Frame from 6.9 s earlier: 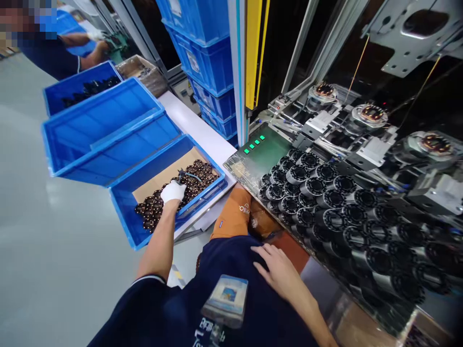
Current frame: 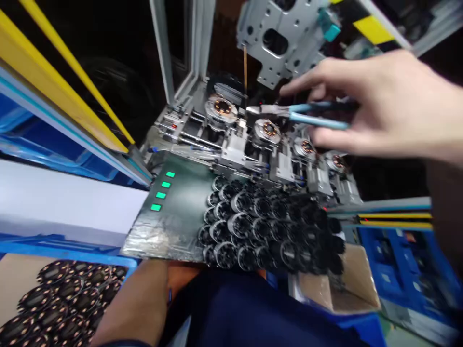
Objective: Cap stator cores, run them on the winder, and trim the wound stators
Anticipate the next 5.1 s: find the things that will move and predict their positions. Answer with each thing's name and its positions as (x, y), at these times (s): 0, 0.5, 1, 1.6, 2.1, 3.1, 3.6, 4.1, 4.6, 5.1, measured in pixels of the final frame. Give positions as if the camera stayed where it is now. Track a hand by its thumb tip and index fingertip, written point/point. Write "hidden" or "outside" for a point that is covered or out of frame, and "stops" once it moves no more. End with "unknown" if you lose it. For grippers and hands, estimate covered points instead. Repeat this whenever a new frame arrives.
light-blue handled cutting pliers: (300, 114) (393, 275) (332, 276) (331, 271) stops
copper-wound stator: (221, 107) (221, 107) (221, 107) (221, 107) (223, 108) (227, 109) (197, 74) (168, 229) (197, 221) hidden
copper-wound stator: (268, 129) (268, 129) (268, 129) (268, 129) (268, 129) (262, 128) (239, 122) (219, 155) (199, 187) (199, 187)
copper-wound stator: (336, 160) (336, 160) (336, 160) (336, 160) (336, 160) (336, 160) (336, 160) (336, 160) (333, 162) (318, 154)
right hand: (302, 140)/(288, 97) (383, 287)/(391, 261) (321, 276)/(328, 264) (400, 269)/(391, 241) (278, 141)/(282, 133) (259, 144)/(261, 137) (245, 152)/(254, 149) unknown

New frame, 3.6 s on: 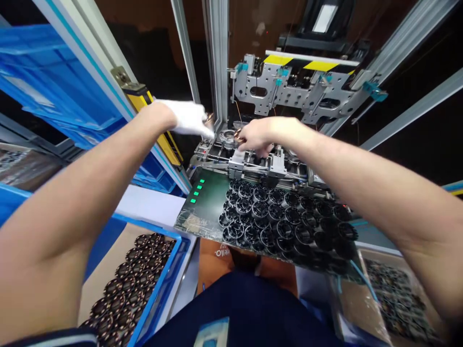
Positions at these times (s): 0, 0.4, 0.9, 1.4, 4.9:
copper-wound stator: (208, 120) (198, 207) (210, 196) hidden (209, 196)
copper-wound stator: (239, 139) (229, 162) (219, 187) stops
copper-wound stator: (301, 147) (301, 147) (301, 147) (306, 145) (195, 208)
copper-wound stator: (339, 155) (339, 155) (335, 157) (328, 154) (209, 214)
left hand: (216, 134)/(199, 131) (200, 213)/(194, 209) (220, 195)/(218, 187) (315, 154)/(314, 145) (225, 239)/(224, 226)

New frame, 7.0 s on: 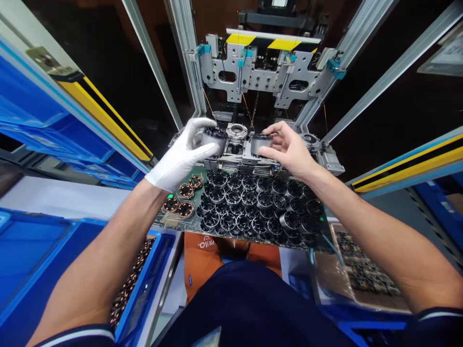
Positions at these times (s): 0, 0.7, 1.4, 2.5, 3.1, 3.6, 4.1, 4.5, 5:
black-capped steel stator core: (209, 135) (206, 137) (225, 189) (251, 204) (208, 124) (199, 111) (200, 116) (205, 126) (204, 125)
black-capped steel stator core: (261, 144) (256, 138) (292, 196) (293, 202) (258, 130) (240, 120) (238, 122) (237, 125) (233, 129)
right hand: (257, 151)/(264, 135) (245, 151)/(248, 137) (287, 232)/(300, 168) (301, 225)/(301, 185) (251, 141)/(253, 127) (238, 129)/(235, 115) (237, 135)/(234, 122) (238, 135)/(237, 120) (232, 146)/(229, 124)

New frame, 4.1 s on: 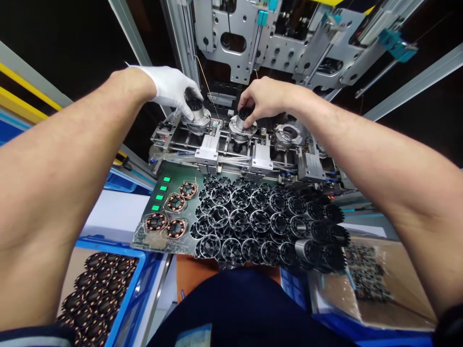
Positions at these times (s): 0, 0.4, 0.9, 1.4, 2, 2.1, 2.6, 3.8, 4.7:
black-capped steel stator core: (194, 102) (200, 116) stops
black-capped steel stator core: (245, 114) (244, 117) (239, 122) stops
black-capped steel stator core: hidden hidden hidden hidden (315, 237) (318, 186) (270, 143) (350, 202) (395, 240)
black-capped steel stator core: (308, 252) (308, 252) (308, 252) (308, 252) (383, 260) (394, 206) (322, 156) (390, 198) outside
left hand: (197, 122)/(199, 98) (208, 136)/(201, 102) (220, 142)/(200, 102) (274, 206)/(279, 166) (327, 250)/(326, 229) (326, 207)/(324, 156) (279, 158)/(268, 134) (367, 229)/(344, 169) (418, 274)/(406, 205)
right hand: (243, 132)/(240, 112) (245, 132)/(244, 111) (237, 147)/(234, 116) (352, 253)/(345, 228) (380, 282)/(392, 267) (391, 232)/(410, 192) (316, 168)/(324, 148) (416, 224)/(392, 168) outside

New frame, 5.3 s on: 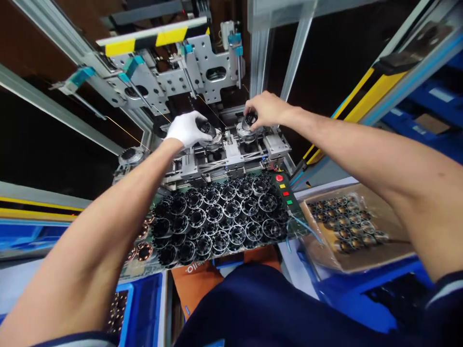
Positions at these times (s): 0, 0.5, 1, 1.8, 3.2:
black-capped steel stator core: (205, 127) (208, 124) (208, 126) (210, 131) (209, 136)
black-capped steel stator core: (250, 120) (247, 120) (246, 128) stops
left hand: (211, 139)/(206, 122) (214, 142)/(208, 123) (212, 141)/(206, 122) (214, 143)/(207, 119) (153, 165)/(148, 147)
right hand: (248, 135)/(245, 117) (248, 134)/(244, 118) (248, 148)/(241, 124) (247, 144)/(240, 125) (229, 143)/(226, 130)

